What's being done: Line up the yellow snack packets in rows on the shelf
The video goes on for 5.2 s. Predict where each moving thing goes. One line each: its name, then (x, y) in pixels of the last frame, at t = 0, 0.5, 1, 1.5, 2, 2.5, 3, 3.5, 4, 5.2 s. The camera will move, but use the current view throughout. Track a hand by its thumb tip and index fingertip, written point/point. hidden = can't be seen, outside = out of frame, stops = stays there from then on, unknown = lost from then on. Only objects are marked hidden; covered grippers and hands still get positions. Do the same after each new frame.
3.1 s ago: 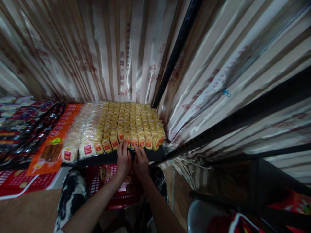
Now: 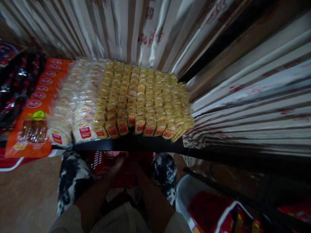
yellow snack packet with red label: hidden hidden hidden (115, 165) (126, 140) (130, 131) (131, 128) (133, 125) stops

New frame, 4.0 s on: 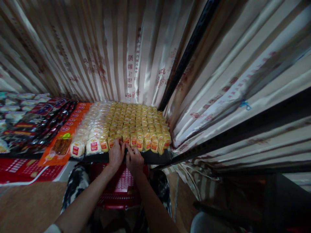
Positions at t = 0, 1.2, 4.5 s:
left hand: (124, 143)/(122, 139) (125, 152)/(129, 144) (126, 176)/(126, 178)

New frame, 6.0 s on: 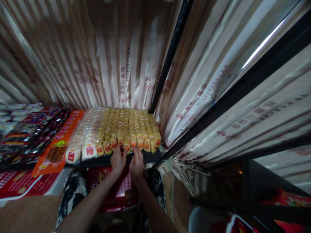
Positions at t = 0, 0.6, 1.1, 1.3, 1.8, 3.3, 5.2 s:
left hand: (124, 150)/(122, 145) (125, 148)/(125, 147) (127, 152)/(128, 149) (129, 154)/(131, 151) (127, 156)/(130, 151) (127, 152)/(126, 145) unknown
right hand: (135, 158)/(132, 147) (135, 158)/(133, 146) (142, 159)/(141, 149) (149, 159)/(150, 150) (150, 157)/(151, 146) (150, 154)/(152, 144) unknown

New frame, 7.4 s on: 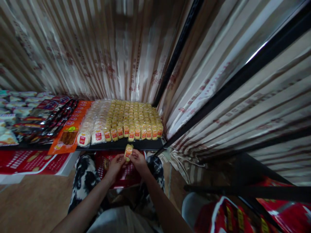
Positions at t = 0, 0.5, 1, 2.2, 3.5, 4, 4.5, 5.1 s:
yellow snack packet with red label: (128, 152) (124, 144) (126, 134) stops
left hand: (127, 158)/(126, 156) (123, 147)/(122, 143) (124, 137)/(122, 133) (125, 143)/(127, 142) unknown
right hand: (127, 155)/(128, 151) (129, 147)/(128, 141) (135, 143)/(132, 137) (135, 145)/(131, 141) unknown

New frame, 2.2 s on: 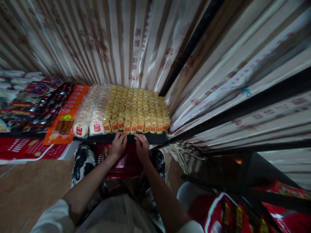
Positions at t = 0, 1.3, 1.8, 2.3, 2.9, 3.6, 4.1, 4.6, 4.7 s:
yellow snack packet with red label: hidden hidden hidden hidden (121, 154) (121, 146) (118, 132) (120, 127) (120, 127)

